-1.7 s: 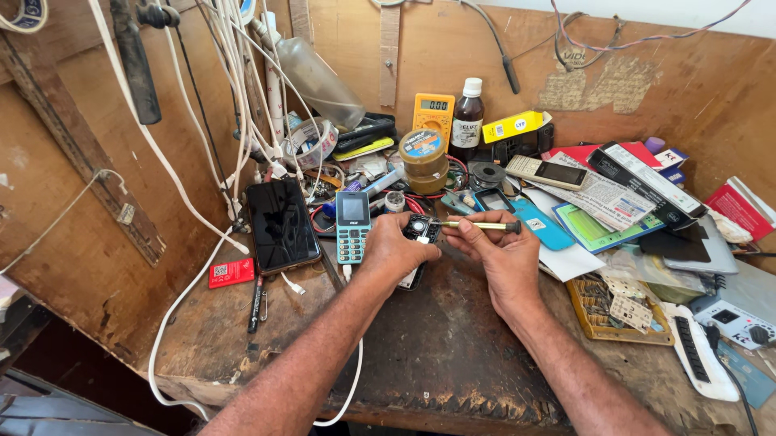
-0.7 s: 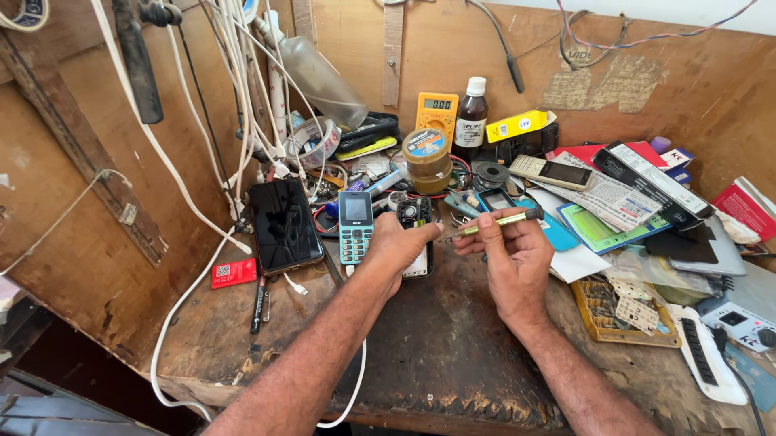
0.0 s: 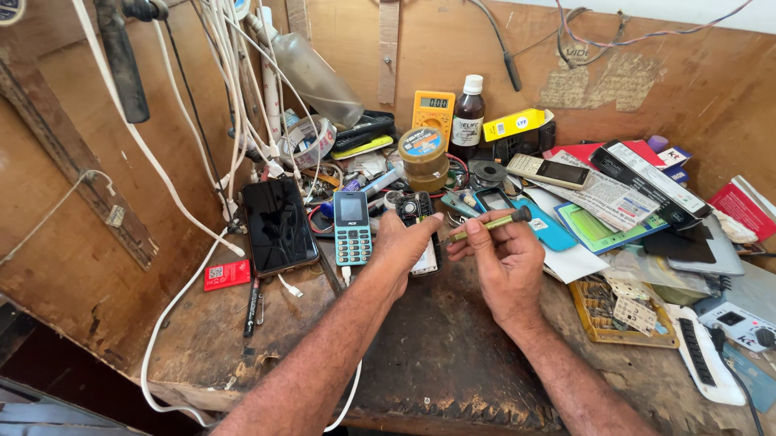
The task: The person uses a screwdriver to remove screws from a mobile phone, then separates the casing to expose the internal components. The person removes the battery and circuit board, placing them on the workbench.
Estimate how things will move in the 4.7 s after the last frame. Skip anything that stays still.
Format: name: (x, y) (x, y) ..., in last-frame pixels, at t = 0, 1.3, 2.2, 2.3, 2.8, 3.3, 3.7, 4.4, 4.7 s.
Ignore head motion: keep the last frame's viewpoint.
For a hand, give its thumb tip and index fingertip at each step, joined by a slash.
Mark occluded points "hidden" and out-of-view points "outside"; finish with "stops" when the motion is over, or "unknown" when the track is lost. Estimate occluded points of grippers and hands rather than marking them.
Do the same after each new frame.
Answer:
yellow-green screwdriver with black cap: (490, 225) (500, 229) (483, 229) (493, 221) (503, 214) (477, 228) stops
green circuit board with white display: (423, 251) (427, 236) (441, 226) (440, 227) (439, 224) (432, 218) stops
left hand: (440, 216)/(424, 215) (422, 200)/(428, 203) (420, 212)/(425, 194) (420, 216)/(421, 195) (417, 220)/(411, 196) stops
right hand: (473, 224)/(470, 223) (500, 206)/(480, 221) (471, 219)/(464, 236) (482, 212)/(471, 226) (484, 215)/(477, 211) (458, 230)/(456, 220) stops

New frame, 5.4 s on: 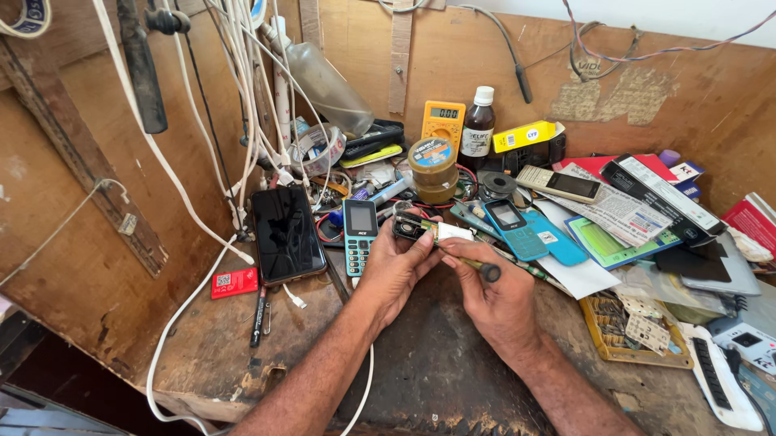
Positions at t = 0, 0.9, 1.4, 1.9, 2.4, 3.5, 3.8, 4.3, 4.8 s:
yellow-green screwdriver with black cap: (470, 262) (486, 251) (483, 224) (480, 216) (498, 227) (484, 252) (502, 242) (491, 244) (499, 239)
black phone casing: (423, 231) (424, 236) (445, 255) (446, 248) (438, 235) (430, 234) (429, 236) (436, 237) (436, 236)
green circuit board with white display: (446, 233) (443, 229) (448, 245) (444, 239) (435, 229) stops
left hand: (428, 232)/(421, 215) (440, 249)/(409, 218) (449, 287)/(422, 236) (446, 277)/(418, 238) (448, 267)/(420, 231) (443, 264)/(429, 237) (445, 266)/(428, 234) (447, 269)/(421, 224) (447, 269)/(425, 225)
right hand: (452, 259)/(450, 246) (488, 225)/(477, 247) (471, 229)/(473, 253) (467, 214)/(463, 236) (484, 226)/(476, 224) (458, 251)/(458, 243) (474, 237)/(474, 234) (462, 241)/(465, 235) (472, 233)/(473, 233)

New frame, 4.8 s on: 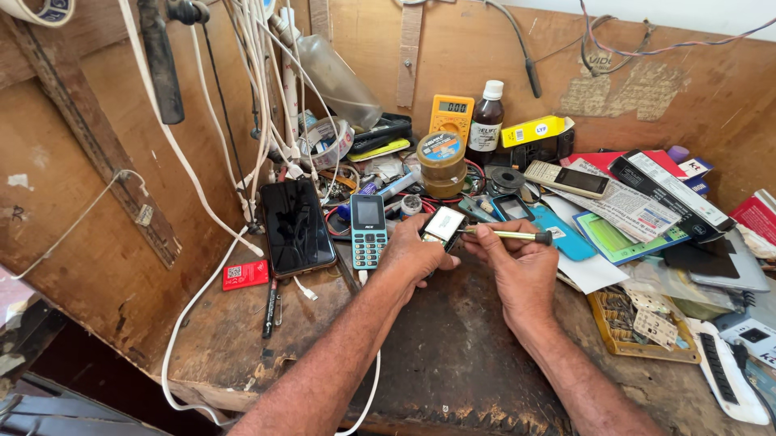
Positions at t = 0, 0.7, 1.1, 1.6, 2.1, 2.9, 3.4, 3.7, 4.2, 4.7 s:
yellow-green screwdriver with black cap: (509, 235) (515, 235) (523, 231) (530, 234) (513, 227) (497, 240) (513, 227) (519, 226) (507, 237) (504, 240)
black phone casing: (445, 231) (448, 232) (446, 234) (459, 241) (459, 242) (446, 227) (462, 223) stops
green circuit board with white display: (443, 225) (445, 225) (444, 227) (463, 234) (474, 241) (455, 247) (445, 250) (445, 252) (444, 262) (450, 263)
left hand: (456, 265)/(434, 220) (461, 267)/(439, 218) (457, 270)/(433, 223) (452, 277)/(446, 219) (461, 265)/(442, 202) (415, 211)/(433, 210) (415, 214)/(431, 208) (424, 218)/(440, 209) (436, 222)/(434, 217) (443, 220)/(433, 216)
right hand: (482, 229)/(482, 229) (491, 230)/(489, 226) (504, 223)/(497, 225) (526, 219)/(504, 231) (500, 220)/(494, 240) (461, 246)/(466, 239) (492, 221)/(479, 238) (501, 220)/(487, 236) (483, 227)/(489, 235) (480, 228)/(490, 236)

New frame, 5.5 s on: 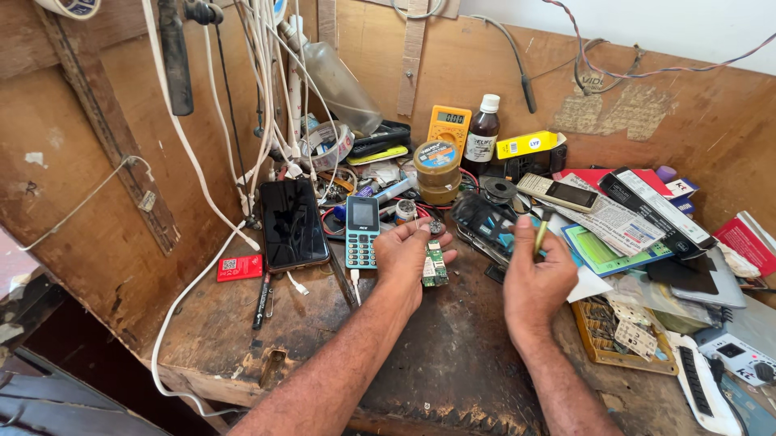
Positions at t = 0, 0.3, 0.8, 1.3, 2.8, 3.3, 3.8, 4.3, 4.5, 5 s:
yellow-green screwdriver with black cap: (541, 235) (552, 238) (545, 236) (496, 242) (469, 248) (470, 249) (473, 248) (486, 242) stops
black phone casing: (485, 226) (494, 222) (504, 212) (484, 218) stops
green circuit board with white display: (434, 265) (435, 264) (433, 264) (415, 260) (431, 260) (432, 264) (433, 259) (444, 245) stops
left hand: (427, 227)/(434, 222) (429, 221)/(437, 216) (427, 222)/(437, 216) (405, 219)/(413, 215) (432, 239)/(438, 206) (419, 214)/(417, 195) (415, 207)/(415, 198) (414, 222)/(414, 215) (429, 238)/(424, 224) (429, 242)/(426, 225)
right hand: (525, 220)/(515, 238) (537, 222)/(519, 237) (521, 223)/(533, 216) (471, 244)/(476, 244) (445, 254)/(444, 263) (444, 258)/(448, 268) (448, 254)/(453, 265) (459, 244)/(460, 256) (460, 243)/(460, 255) (467, 239)/(462, 262)

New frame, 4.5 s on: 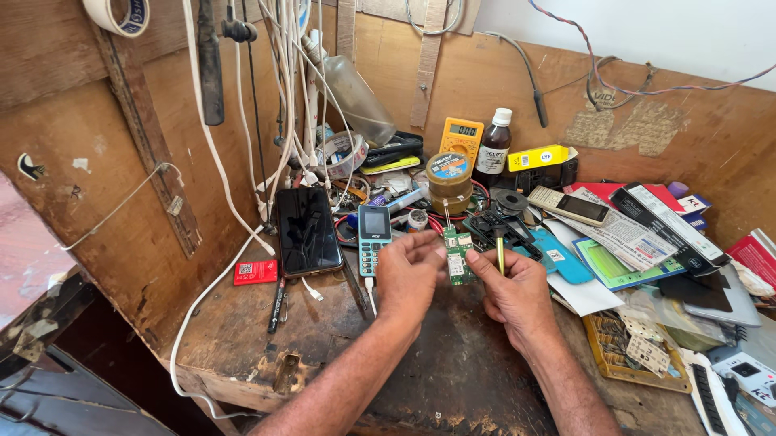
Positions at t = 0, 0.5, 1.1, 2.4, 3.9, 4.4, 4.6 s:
yellow-green screwdriver with black cap: (501, 254) (495, 254) (493, 258) (500, 249) (522, 250) (496, 268) (492, 267)
green circuit board with white display: (458, 257) (452, 256) (450, 258) (459, 267) (436, 288) (440, 292) (442, 290)
left hand: (443, 250)/(438, 236) (443, 253)/(439, 236) (442, 252)/(438, 238) (438, 276)/(457, 243) (437, 303)/(434, 269) (431, 305)/(416, 291) (430, 302)/(418, 289)
right hand: (473, 255)/(474, 267) (480, 252)/(475, 274) (469, 260)/(465, 269) (484, 253)/(472, 263) (501, 245)/(487, 255) (485, 268)/(489, 260) (491, 278)/(494, 266)

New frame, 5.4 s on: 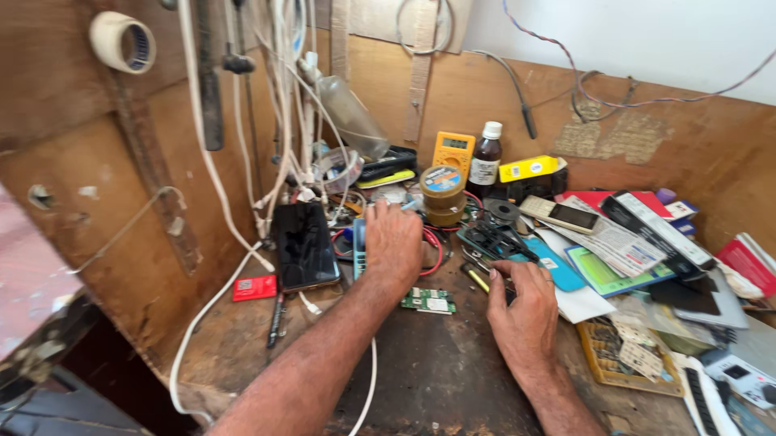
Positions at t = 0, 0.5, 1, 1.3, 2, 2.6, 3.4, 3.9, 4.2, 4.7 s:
small whitish bottle: (416, 224) (420, 217) (422, 248) (386, 237) (370, 251) (325, 249) (444, 262) (453, 266) stops
left hand: (417, 243)/(409, 227) (426, 225)/(417, 207) (418, 241)/(424, 238) (372, 230)/(390, 233) (345, 242)/(369, 252) (303, 234)/(322, 255) (384, 255)/(393, 261) (360, 202)/(363, 197) (376, 195)/(382, 191) (342, 233)/(340, 214)
right hand: (494, 276)/(498, 270) (537, 269)/(540, 262) (499, 293)/(501, 288) (562, 243)/(565, 235) (441, 265)/(444, 255) (379, 286)/(381, 273) (435, 273)/(448, 259) (444, 275)/(462, 264) stops

